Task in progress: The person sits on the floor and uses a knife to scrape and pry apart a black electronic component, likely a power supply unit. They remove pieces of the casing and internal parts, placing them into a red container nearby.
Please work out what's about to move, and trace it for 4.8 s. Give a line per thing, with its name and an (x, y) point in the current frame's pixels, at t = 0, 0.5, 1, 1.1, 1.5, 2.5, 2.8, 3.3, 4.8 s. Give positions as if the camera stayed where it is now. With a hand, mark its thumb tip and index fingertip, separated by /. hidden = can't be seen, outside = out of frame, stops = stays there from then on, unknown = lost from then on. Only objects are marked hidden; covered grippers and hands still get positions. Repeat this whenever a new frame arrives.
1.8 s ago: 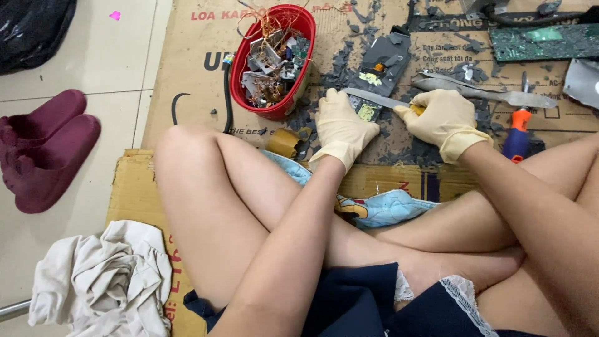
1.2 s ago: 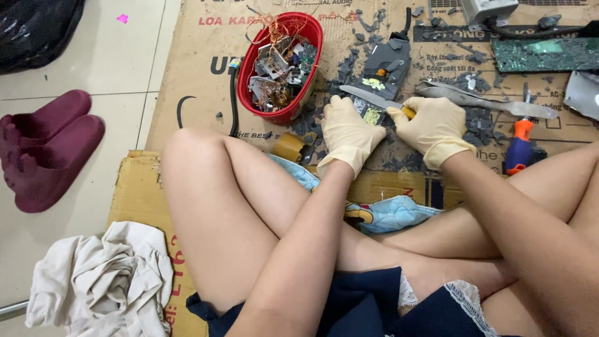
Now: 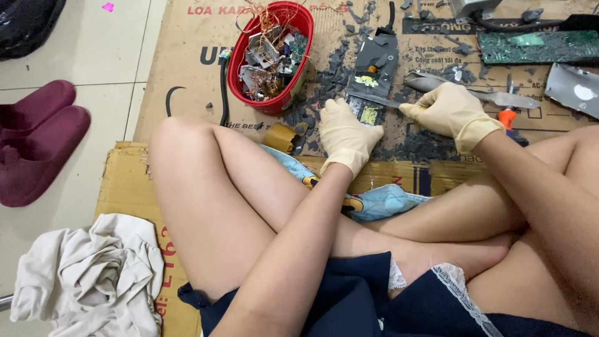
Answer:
yellow-handled knife: (401, 106) (390, 102) (383, 96) (383, 95) (380, 96) (401, 81) (381, 70) (376, 29) (447, 88)
black power supply unit: (373, 82) (371, 85) (371, 83) (372, 83) (370, 83) (373, 82) (369, 83) (370, 83) (383, 101)
right hand: (406, 111)/(415, 123) (393, 111)/(404, 114) (388, 101)/(399, 108) (387, 101)/(396, 104) (384, 103)/(389, 104) (403, 91)/(411, 92) (383, 72)/(402, 72) (366, 27)/(394, 36) (452, 101)/(448, 114)

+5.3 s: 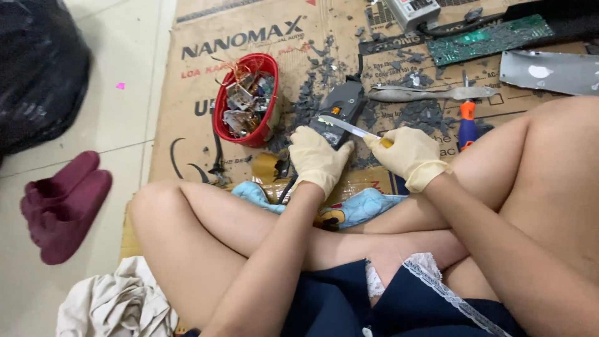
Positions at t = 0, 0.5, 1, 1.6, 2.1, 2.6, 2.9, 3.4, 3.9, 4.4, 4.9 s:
yellow-handled knife: (373, 137) (375, 130) (361, 119) (365, 111) (373, 93) (368, 123) (366, 118) (356, 112) (365, 81) (365, 105) (356, 102)
right hand: (370, 144)/(381, 146) (376, 140)/(387, 139) (359, 125)/(372, 126) (359, 115)/(379, 110) (365, 102)/(375, 119) (367, 126)/(388, 140) (361, 124)/(380, 129) (352, 117)/(368, 121) (357, 79)/(393, 91) (360, 108)/(383, 125) (352, 111)/(370, 117)

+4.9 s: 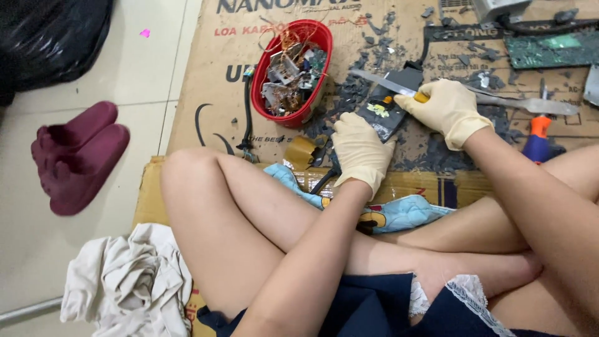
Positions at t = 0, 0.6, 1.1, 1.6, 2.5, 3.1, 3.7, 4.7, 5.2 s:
yellow-handled knife: (408, 92) (402, 87) (399, 80) (420, 78) (457, 88) (428, 125) (426, 125) (411, 108) (416, 80)
right hand: (403, 101)/(422, 110) (391, 96)/(417, 99) (400, 92)/(421, 93) (400, 97)/(417, 94) (447, 102)/(449, 116) (433, 133)/(443, 142) (426, 134)/(443, 137) (408, 117)/(424, 115) (381, 84)/(447, 100)

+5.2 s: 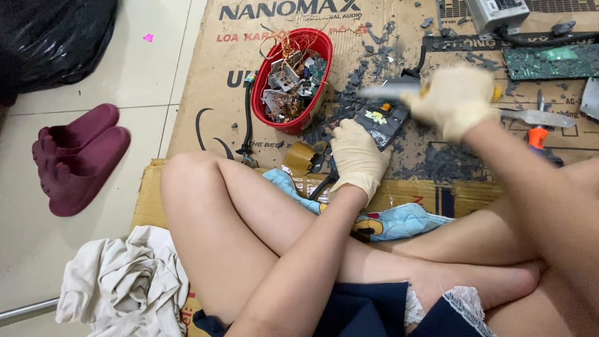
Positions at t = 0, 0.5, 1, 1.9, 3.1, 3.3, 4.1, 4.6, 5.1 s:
yellow-handled knife: (419, 90) (431, 108) (424, 148) (416, 140) (492, 93) (488, 93) (452, 105) (430, 125) (413, 115)
black power supply unit: (380, 121) (383, 118) (385, 118) (383, 114) (380, 114) (384, 115) (388, 123) (403, 115) (400, 117)
left hand: (386, 148)/(352, 129) (391, 145)/(354, 126) (397, 146)/(357, 123) (392, 145)/(350, 119) (393, 134)/(352, 116) (398, 132)/(349, 128) (419, 157)/(370, 138) (406, 150)/(377, 126) (404, 149)/(373, 126)
right hand: (384, 92)/(450, 111) (432, 109)/(458, 145) (427, 155)/(451, 177) (407, 146)/(428, 148) (494, 99)/(512, 122) (493, 102)/(499, 127) (452, 119)/(454, 124) (433, 139)/(433, 142) (416, 130)/(417, 131)

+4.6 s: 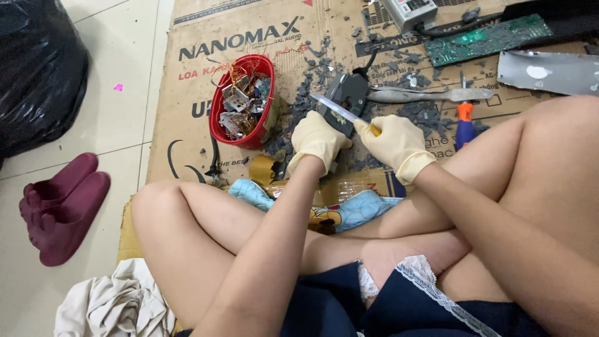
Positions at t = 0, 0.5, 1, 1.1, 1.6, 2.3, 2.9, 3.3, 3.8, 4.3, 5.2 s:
yellow-handled knife: (360, 122) (348, 116) (343, 108) (342, 107) (365, 34) (356, 117) (346, 113) (340, 108) (340, 103) (345, 60) (393, 73)
black power supply unit: (337, 117) (335, 119) (336, 116) (336, 115) (343, 118) (329, 124) (329, 122) (329, 124) (325, 123) (322, 123) (317, 115)
left hand: (344, 145)/(320, 130) (344, 145)/(317, 131) (345, 142)/(316, 128) (346, 143)/(316, 129) (338, 137)/(327, 126) (347, 144)/(324, 134) (349, 144)/(324, 131) (345, 145)/(323, 133) (344, 143)/(316, 130) (332, 140)/(320, 139) (325, 134)/(313, 135)
right hand: (363, 132)/(368, 135) (352, 128)/(357, 129) (347, 119)/(355, 116) (350, 120)/(356, 116) (360, 39)/(382, 39) (359, 127)/(367, 129) (347, 121)/(360, 118) (346, 117)/(355, 110) (342, 107)/(354, 104) (329, 65)/(356, 78) (381, 74)/(381, 87)

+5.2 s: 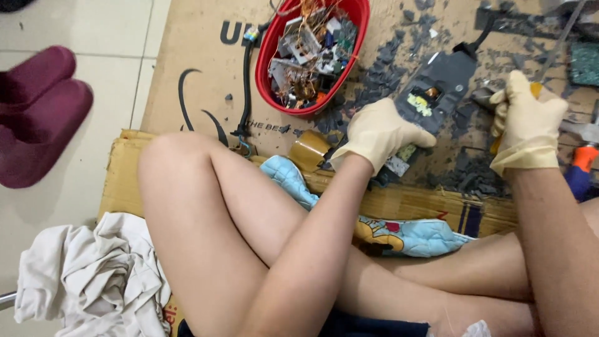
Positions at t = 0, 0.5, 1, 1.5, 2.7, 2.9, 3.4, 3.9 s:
yellow-handled knife: (541, 80) (496, 84) (485, 75) (572, 76) (478, 108) (473, 104) (462, 87) (519, 48)
black power supply unit: (421, 110) (426, 110) (429, 107) (422, 110) (454, 119) (451, 117) stops
left hand: (429, 143)/(400, 131) (433, 145)/(399, 131) (443, 142)/(401, 119) (437, 147)/(397, 122) (446, 155)/(415, 125) (442, 156)/(415, 124) (438, 157)/(411, 126) (435, 151)/(415, 128)
right hand: (520, 74)/(511, 93) (480, 82)/(476, 108) (477, 73)/(477, 104) (537, 62)/(548, 79) (473, 119)/(478, 124) (465, 113)/(474, 119) (453, 98)/(466, 103) (510, 44)/(531, 64)

